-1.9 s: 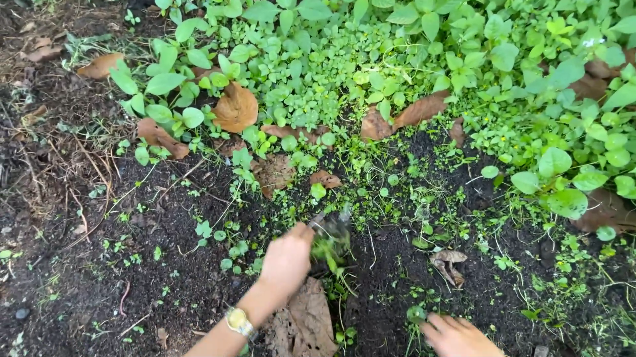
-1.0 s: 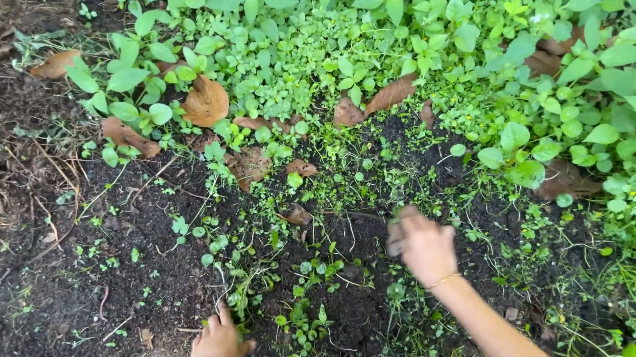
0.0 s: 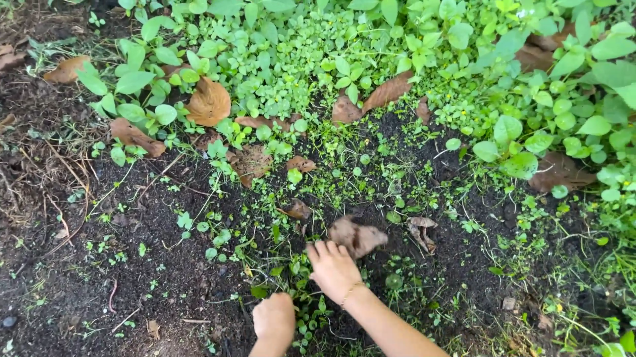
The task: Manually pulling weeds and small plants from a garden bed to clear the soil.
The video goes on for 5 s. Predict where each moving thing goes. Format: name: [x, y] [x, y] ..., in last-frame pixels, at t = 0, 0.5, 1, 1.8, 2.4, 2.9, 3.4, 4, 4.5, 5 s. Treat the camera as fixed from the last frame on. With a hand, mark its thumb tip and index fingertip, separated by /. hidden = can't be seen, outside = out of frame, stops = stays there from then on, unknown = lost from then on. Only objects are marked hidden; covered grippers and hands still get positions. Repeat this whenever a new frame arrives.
large grey-brown dead leaf: [358, 237] [358, 233] [420, 237] [457, 282] outside outside hidden hidden hidden hidden
clump of small green weeds: [281, 280] [277, 264] [296, 247] [368, 224] outside hidden hidden hidden hidden hidden
small curled grey dead leaf: [421, 233] [421, 233] [421, 233] [421, 233] [421, 233] [421, 233] [421, 233] [421, 233] [413, 214] [388, 187]
left hand: [289, 313]/[280, 320] [261, 280]/[265, 289] [303, 265]/[300, 272] [373, 227]/[356, 243] outside unknown
right hand: [313, 275]/[312, 250] [366, 242]/[359, 246] [397, 281]/[399, 255] [440, 310]/[433, 302] outside unknown

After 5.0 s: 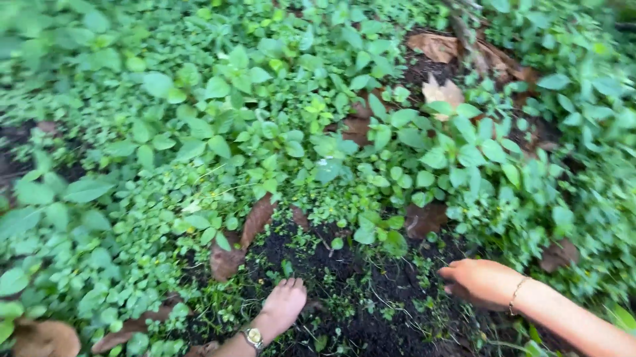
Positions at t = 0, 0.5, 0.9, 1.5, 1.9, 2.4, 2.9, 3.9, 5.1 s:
small curled grey dead leaf: [309, 306] [214, 317] [218, 300] [245, 315] [249, 313] hidden hidden hidden hidden
left hand: [288, 305]/[298, 292] [199, 333]/[197, 332] [213, 319]/[207, 294] [253, 328]/[238, 319] [289, 293]/[287, 267] [271, 304]/[269, 299] [258, 315]/[223, 325] outside [297, 331]/[269, 323]
right hand: [443, 287]/[446, 281] [333, 245]/[330, 249] [322, 242]/[323, 244] [307, 245]/[297, 236] [335, 279]/[324, 280] [320, 245]/[312, 248] [330, 251]/[349, 248] [329, 275]/[336, 280] [330, 286]/[313, 291]

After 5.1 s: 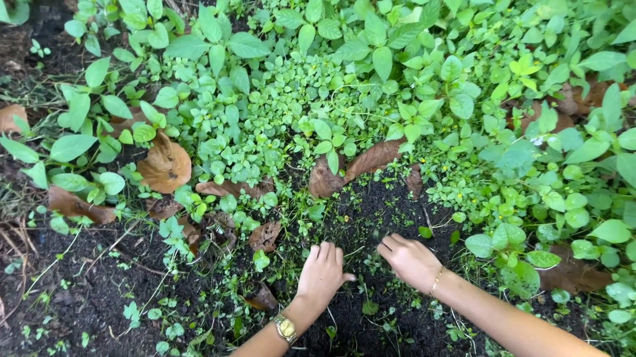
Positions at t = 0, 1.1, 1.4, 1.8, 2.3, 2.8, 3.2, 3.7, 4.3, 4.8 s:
rounded brown dead leaf: [325, 178] [310, 177] [304, 196] [183, 295] [197, 241] [197, 241] [219, 315] [306, 303] [341, 284] [363, 252]
narrow reddish-brown dead leaf: [234, 188] [234, 188] [234, 188] [234, 188] [234, 188] [250, 187] [317, 287] [326, 248] [351, 236] [381, 197]
left hand: [349, 279]/[328, 255] [309, 224]/[303, 217] [307, 243]/[303, 237] [155, 315]/[158, 315] [270, 254]/[276, 236] [258, 205]/[254, 202] [302, 301]/[291, 303] [340, 253]/[345, 269] [247, 287]/[251, 259] [260, 298]/[270, 278]

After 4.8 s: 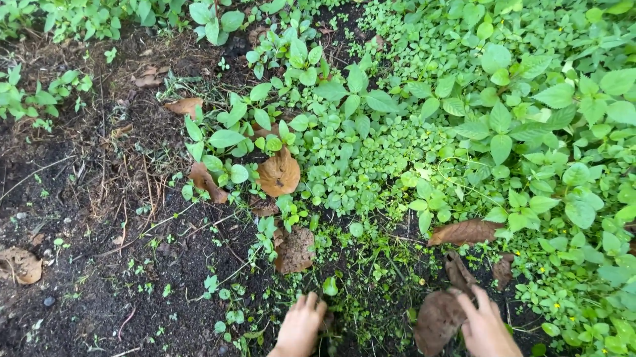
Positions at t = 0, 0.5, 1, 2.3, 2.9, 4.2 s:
rounded brown dead leaf: [437, 321] [447, 311] [432, 302] [366, 297] [140, 281] hidden
narrow reddish-brown dead leaf: [459, 273] [461, 267] [434, 268] [354, 296] [137, 281] hidden
dirt-speckled tan dead leaf: [294, 250] [294, 240] [292, 245] [334, 298] [135, 281] outside
left hand: [307, 323]/[322, 307] [290, 268]/[301, 243] [292, 267]/[283, 248] [333, 311]/[345, 290] [140, 308]/[136, 294] unknown
right hand: [471, 331]/[454, 294] [454, 313]/[450, 295] [440, 305]/[432, 291] [368, 320]/[377, 276] [416, 325]/[406, 314] outside

